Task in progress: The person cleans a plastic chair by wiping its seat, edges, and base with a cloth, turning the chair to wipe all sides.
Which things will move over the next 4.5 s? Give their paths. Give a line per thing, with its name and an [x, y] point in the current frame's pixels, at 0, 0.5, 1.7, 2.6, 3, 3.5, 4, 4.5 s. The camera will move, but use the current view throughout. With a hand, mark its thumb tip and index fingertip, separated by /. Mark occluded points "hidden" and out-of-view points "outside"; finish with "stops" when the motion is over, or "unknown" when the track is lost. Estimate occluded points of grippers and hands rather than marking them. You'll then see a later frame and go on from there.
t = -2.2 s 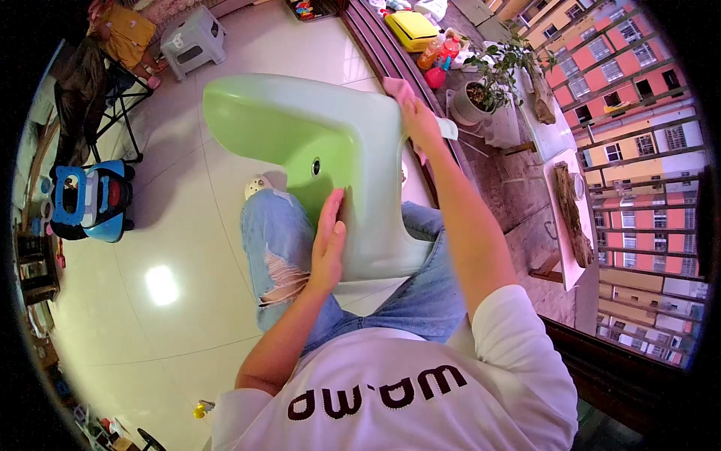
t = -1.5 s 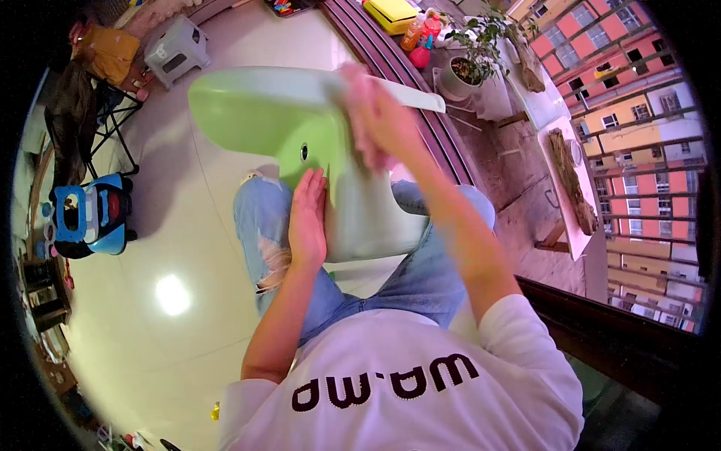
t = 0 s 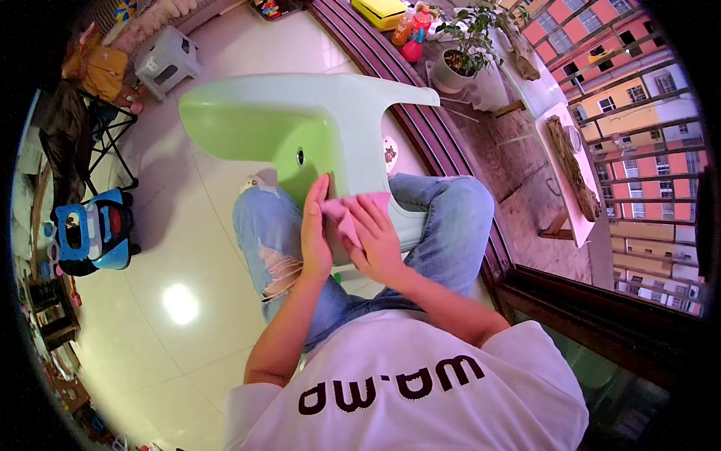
light green plastic chair: [327, 152] [311, 163] [299, 151] [288, 176] [291, 160] [302, 154] [299, 159] [286, 161]
pink cloth: [347, 214] [321, 110] [300, 184] [297, 151] [298, 184] [281, 96] [350, 77] [260, 106]
left hand: [308, 203]/[320, 179] [311, 212]/[316, 188] [265, 202]/[283, 187] [256, 213]/[280, 198] [254, 217]/[275, 200] [310, 200]/[290, 181] [312, 202]/[299, 176] [311, 200]/[299, 176]
right hand: [350, 239]/[347, 208] [322, 134]/[327, 108] [310, 214]/[296, 189] [304, 179]/[292, 157] [310, 208]/[297, 189] [299, 106]/[296, 95] [358, 88]/[359, 82] [268, 114]/[269, 103]

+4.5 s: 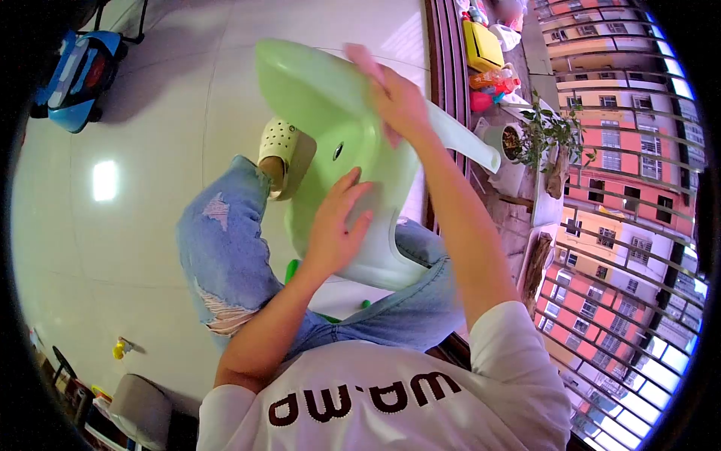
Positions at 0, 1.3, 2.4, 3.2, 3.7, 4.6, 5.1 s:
light green plastic chair: [360, 152] [358, 154] [361, 162] [340, 169] [361, 161] [349, 163] [376, 156]
pink cloth: [367, 68] [386, 71] [386, 76] [267, 43] [420, 90] [304, 93] [460, 114]
left hand: [366, 216]/[370, 183] [254, 65]/[287, 58] [349, 35]/[361, 35] [211, 31]/[238, 23] [332, 26]/[356, 32] [259, 8]/[284, 7] [312, 1]/[333, 7]
right hand: [372, 84]/[376, 71] [385, 87]/[394, 84] [382, 84]/[387, 87] [270, 57]/[281, 41] [417, 100]/[424, 102] [289, 60]/[297, 51] [462, 119]/[458, 135]

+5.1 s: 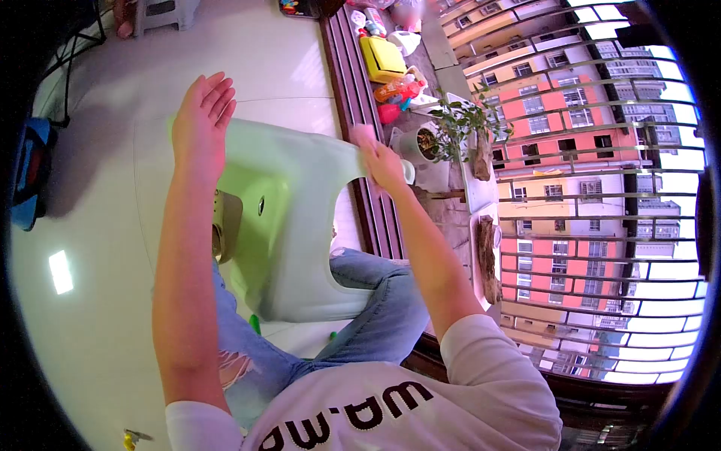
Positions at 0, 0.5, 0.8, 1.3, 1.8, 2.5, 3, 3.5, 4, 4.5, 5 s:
light green plastic chair: [291, 205] [272, 212] [275, 224] [289, 209] [270, 214] [288, 209] [275, 214] [282, 212] [286, 212] [270, 228] [283, 212]
pink cloth: [363, 139] [240, 114] [221, 164] [378, 143] [215, 106] [368, 139] [231, 109] [232, 123] [376, 141] [352, 133] [325, 124]
left hand: [199, 79]/[220, 77] [156, 95]/[177, 89] [163, 92]/[184, 86] [207, 75]/[225, 74] [157, 93]/[179, 85] [208, 73]/[228, 72] [164, 86]/[186, 80] [190, 78]/[211, 74] [214, 70]/[234, 69] [181, 79]/[203, 75] [196, 73]/[213, 70]
right hand: [365, 143]/[366, 158] [239, 124]/[247, 125] [204, 128]/[212, 122] [379, 152]/[379, 160] [217, 125]/[225, 120] [368, 149]/[367, 157] [235, 132]/[243, 123] [231, 135]/[235, 124] [375, 152]/[379, 151] [207, 141]/[212, 121] [326, 139]/[331, 139]

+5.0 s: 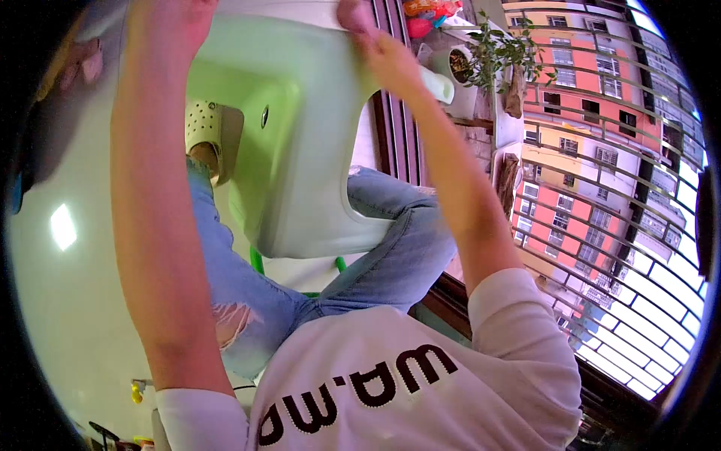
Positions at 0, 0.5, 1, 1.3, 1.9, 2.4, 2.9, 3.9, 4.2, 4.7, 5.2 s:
light green plastic chair: [295, 124] [282, 130] [283, 141] [293, 135] [336, 117] [330, 140] [315, 143] [325, 140] stops
pink cloth: [356, 20] [295, 24] [306, 28] [309, 185] [319, 164] [319, 207] [380, 237] [333, 238] [394, 237] [354, 236] [373, 222]
left hand: outside outside outside [185, 3]/outside [241, 197]/[247, 175] [255, 190]/[263, 166] [257, 180]/[266, 160] [286, 175]/[290, 160] [297, 172]/[299, 159] [287, 162]/[294, 151] [274, 171]/[282, 162]
right hand: [357, 37]/[361, 39] [293, 35]/[301, 17] [309, 56]/[313, 31] [305, 235]/[303, 202] [311, 213]/[316, 178] [316, 252]/[309, 228] [376, 266]/[374, 245] [338, 271]/[333, 250] [388, 266]/[390, 245] [358, 265]/[353, 247] [371, 238]/[377, 230]

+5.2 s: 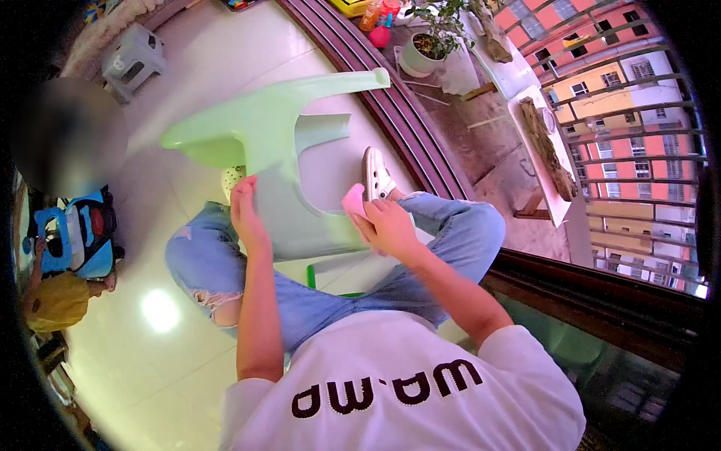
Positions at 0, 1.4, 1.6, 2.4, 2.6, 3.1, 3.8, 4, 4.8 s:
light green plastic chair: [270, 152] [287, 133] [287, 134] [284, 140] [258, 158] [276, 149] [278, 149] [272, 153] [282, 133]
pink cloth: [356, 205] [363, 110] [402, 114] [343, 113] [271, 116] [347, 111] [340, 115] [289, 121] [319, 112]
left hand: [245, 186]/[253, 180] [266, 128]/[264, 104] [263, 126]/[261, 103] [231, 127]/[255, 105] [216, 130]/[242, 104] [218, 126]/[246, 103] [221, 124]/[245, 101] [210, 128]/[236, 103] [224, 125]/[248, 102]
right hand: [358, 219]/[366, 212] [349, 137]/[358, 104] [374, 132]/[392, 105] [324, 139]/[332, 106] [263, 148]/[257, 116] [347, 136]/[345, 104] [341, 146]/[339, 104] [299, 151]/[292, 111] [316, 146]/[312, 111]

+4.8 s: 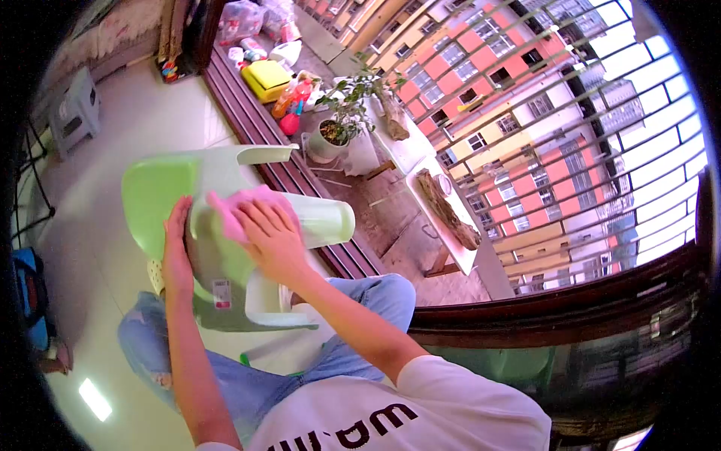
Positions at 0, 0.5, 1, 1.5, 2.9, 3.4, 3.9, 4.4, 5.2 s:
light green plastic chair: [216, 231] [209, 228] [229, 233] [223, 232] [218, 238] [214, 234] [223, 236] [231, 230] [232, 232]
pink cloth: [248, 212] [210, 214] [270, 209] [264, 213] [253, 216] [245, 216] [326, 195] [298, 203] [325, 194]
left hand: [167, 219]/[185, 198] [160, 222]/[178, 200] [202, 238]/[211, 213] [197, 246]/[198, 217] [200, 247]/[191, 218] [208, 247]/[193, 213] [217, 247]/[195, 213] [212, 244]/[201, 212] [205, 239]/[198, 208]
right hand: [246, 243]/[242, 212] [203, 250]/[198, 216] [270, 241]/[267, 215] [256, 247]/[255, 216] [251, 252]/[248, 222] [239, 250]/[238, 215] [310, 219]/[318, 199] [283, 236]/[288, 209] [307, 218]/[317, 199]

